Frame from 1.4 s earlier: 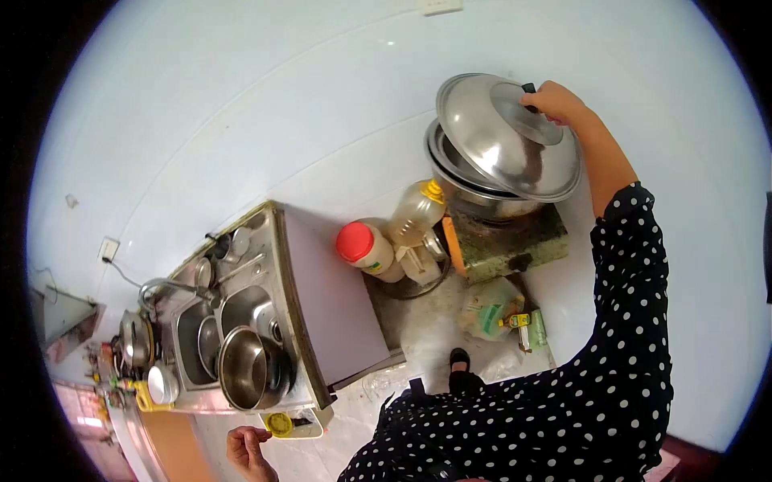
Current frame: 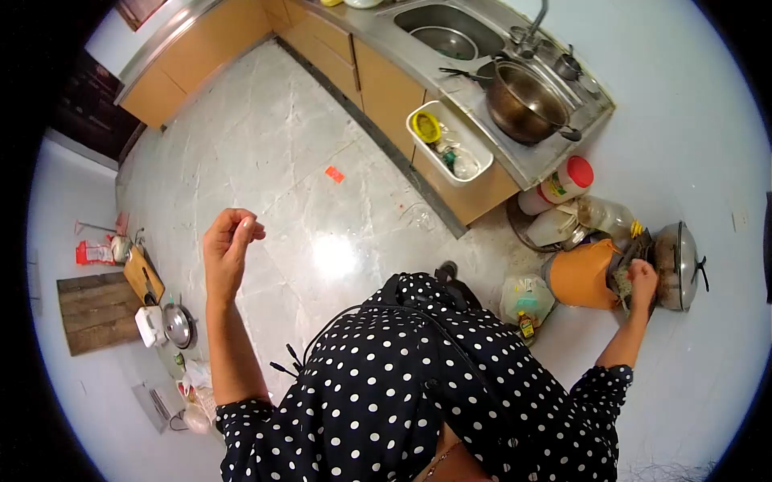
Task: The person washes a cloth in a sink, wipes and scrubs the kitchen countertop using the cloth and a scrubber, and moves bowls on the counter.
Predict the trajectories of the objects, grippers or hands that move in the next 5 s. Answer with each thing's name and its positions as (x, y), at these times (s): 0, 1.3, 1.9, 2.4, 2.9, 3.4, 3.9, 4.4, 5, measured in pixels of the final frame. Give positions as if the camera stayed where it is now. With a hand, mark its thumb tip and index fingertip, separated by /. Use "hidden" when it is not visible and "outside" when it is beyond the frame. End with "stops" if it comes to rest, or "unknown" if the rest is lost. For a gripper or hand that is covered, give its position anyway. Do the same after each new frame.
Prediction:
domed steel lid with black handle: (688, 266) (688, 266) (688, 266) (688, 266) (688, 266) (688, 266) (684, 277) (675, 277) (724, 231)
steel pot with two black handles: (526, 101) (526, 101) (528, 99) (627, 167) (621, 354) (628, 367) (651, 358) (656, 352) (705, 321)
left hand: (249, 219)/(253, 224) (255, 88)/(252, 92) (336, 82)/(332, 85) (353, 92)/(350, 95) (410, 128)/(406, 129) (640, 249)/(636, 246) (708, 270)/(711, 266) (703, 282)/(704, 277) (749, 225)/(744, 221)
right hand: (635, 262)/(631, 264) (551, 141)/(545, 146) (568, 134)/(566, 135) (620, 251)/(626, 250) (577, 405)/(579, 405) (600, 411)/(601, 411) (630, 404)/(632, 404) (638, 400)/(640, 400) (683, 375)/(685, 374)

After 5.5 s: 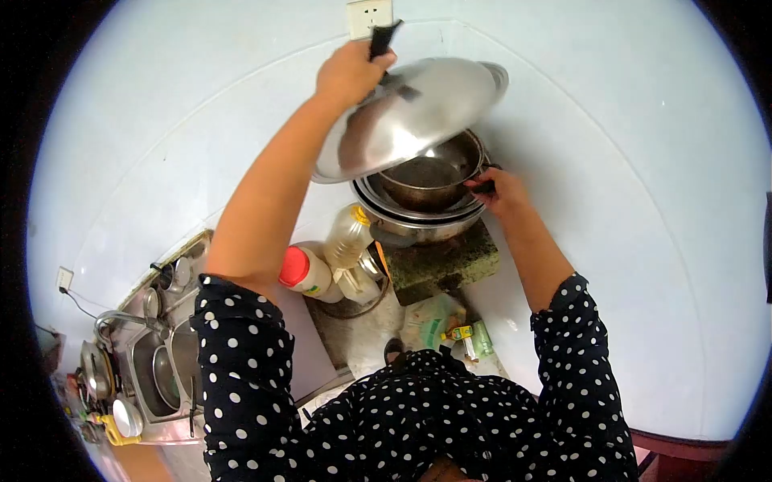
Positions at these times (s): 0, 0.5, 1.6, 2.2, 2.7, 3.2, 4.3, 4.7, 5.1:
domed steel lid with black handle: (410, 118) (444, 169) (423, 149) stops
long black cleaning brush: (193, 419) (193, 419) (193, 419) (193, 419) (193, 419) (193, 419) (198, 391) (215, 364) (227, 359)
left hand: (394, 56)/(381, 61) (459, 129)/(451, 122) (373, 413)/(365, 399) outside outside outside outside outside outside/(185, 477)
right hand: (480, 172)/(478, 173) (518, 200)/(510, 200) (482, 313)/(479, 311) (408, 422)/(404, 415) (305, 415)/(303, 408) (212, 433)/(210, 428) (203, 415)/(203, 408) (211, 380)/(213, 373) (229, 371)/(228, 363)

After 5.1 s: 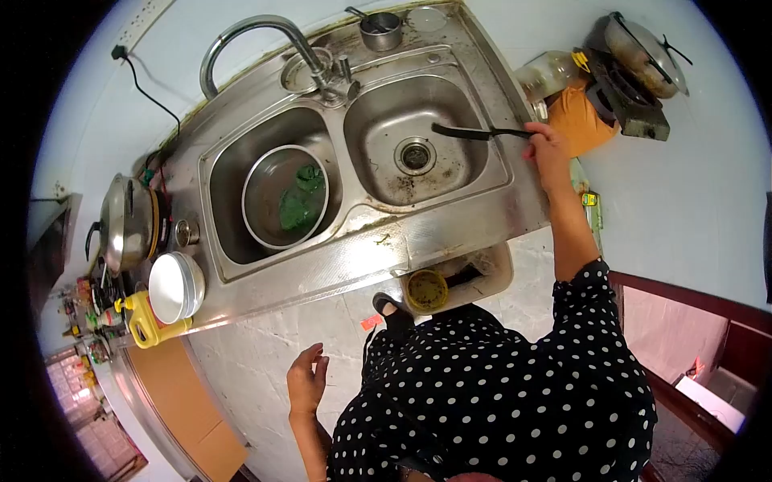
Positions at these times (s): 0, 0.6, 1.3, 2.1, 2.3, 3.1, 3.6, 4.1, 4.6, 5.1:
long black cleaning brush: (485, 133) (513, 132) stops
green cloth: (300, 199) (300, 199) (300, 199) (300, 199) (300, 199) (291, 179) (291, 172) (271, 177) (287, 183) (219, 163)
left hand: (325, 360)/(319, 347) (311, 358)/(306, 346) (293, 350)/(290, 340) (267, 244)/(268, 237) (284, 223)/(283, 213) (280, 199)/(269, 195) (305, 200)/(286, 180) (252, 177)/(255, 168) (278, 184)/(274, 171) (187, 168)/(185, 139)
right hand: (532, 137)/(525, 129) (530, 174)/(534, 162) (450, 185)/(449, 177) (425, 185)/(432, 184) (422, 185)/(430, 184) (422, 183)/(428, 183) (426, 185)/(432, 183) (427, 188)/(434, 186) (427, 185)/(432, 183) (267, 169)/(270, 132)

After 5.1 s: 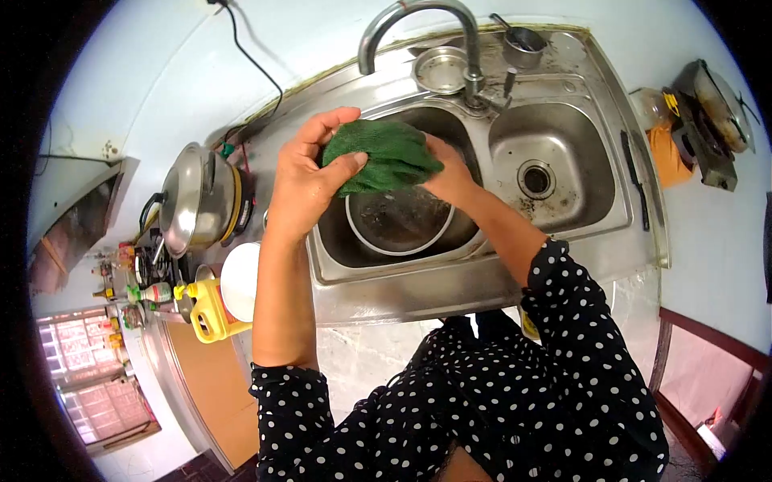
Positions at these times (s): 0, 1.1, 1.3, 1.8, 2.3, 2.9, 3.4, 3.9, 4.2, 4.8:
green cloth: (379, 155) (391, 196) (394, 199) (392, 204) (411, 210) (404, 209) (402, 218) (408, 234) (410, 226) (410, 237)
left hand: (361, 156)/(358, 116) (367, 188)/(379, 176) (376, 189)/(384, 181) (395, 177)/(400, 164) (396, 174)/(394, 174) (390, 182)/(383, 187) (378, 186)/(385, 193) (417, 201)/(418, 192) (410, 190)/(406, 187) (397, 203)/(393, 206)
right hand: (410, 171)/(420, 130) (392, 185)/(382, 174) (385, 203)/(379, 193) (378, 212)/(374, 204) (388, 217)/(383, 197) (387, 224)/(390, 196) (403, 225)/(415, 210) (407, 260)/(399, 248) (386, 256)/(383, 226) (399, 263)/(397, 242)

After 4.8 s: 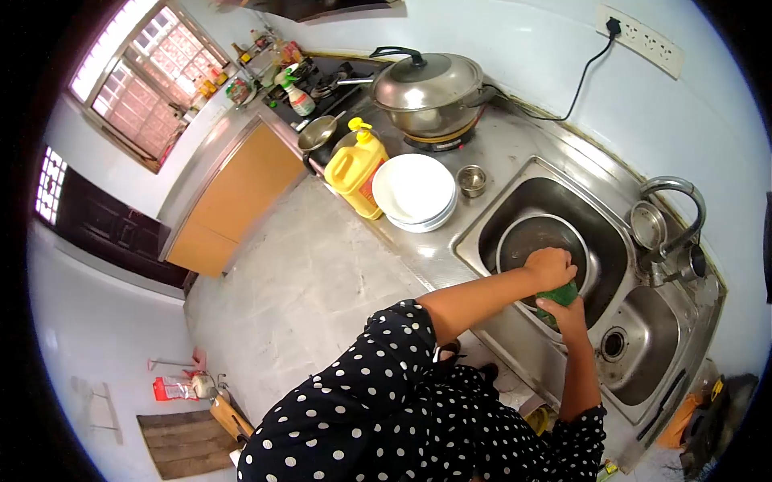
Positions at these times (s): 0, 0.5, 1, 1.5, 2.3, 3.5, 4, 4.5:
green cloth: (557, 296) (487, 308) (268, 303) (241, 286) (222, 215) (229, 121) (223, 142) (178, 208)
left hand: (574, 271)/(564, 268) (478, 305)/(468, 290) (250, 290)/(247, 288) (239, 290)/(241, 293) (213, 212)/(213, 217) (202, 145)/(202, 146) (203, 194)/(204, 195) (191, 235)/(193, 236)
right hand: (541, 303)/(547, 290) (506, 316)/(510, 292) (296, 317)/(298, 297) (251, 254)/(248, 252) (239, 190)/(236, 191) (237, 116)/(237, 113) (228, 151)/(220, 146) (181, 216)/(174, 211)

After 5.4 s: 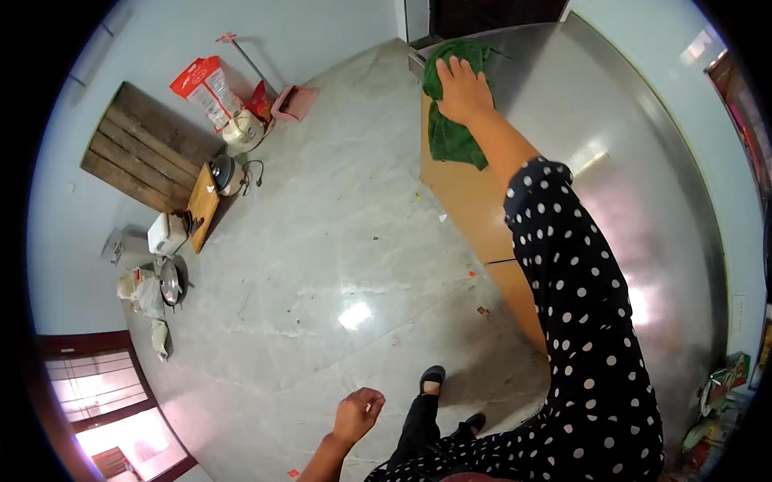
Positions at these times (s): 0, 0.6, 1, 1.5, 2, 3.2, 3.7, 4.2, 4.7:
green cloth: (456, 102) (575, 241) (481, 107) (506, 146) (419, 79) (529, 97) (627, 225) (660, 367) (655, 322)
left hand: (379, 398)/(377, 398) (358, 399)/(353, 397) (436, 339)/(431, 336) (345, 256)/(342, 253) (344, 209)/(341, 204) (490, 109)/(490, 106) (553, 200)/(552, 201) (552, 289)/(548, 288) (614, 329)/(612, 327)
right hand: (440, 98)/(441, 59) (575, 279)/(580, 232) (477, 126)/(476, 85) (504, 163)/(498, 112) (410, 67)/(409, 41) (514, 73)/(539, 57) (627, 232)/(648, 215) (675, 358)/(684, 373) (651, 333)/(665, 319)

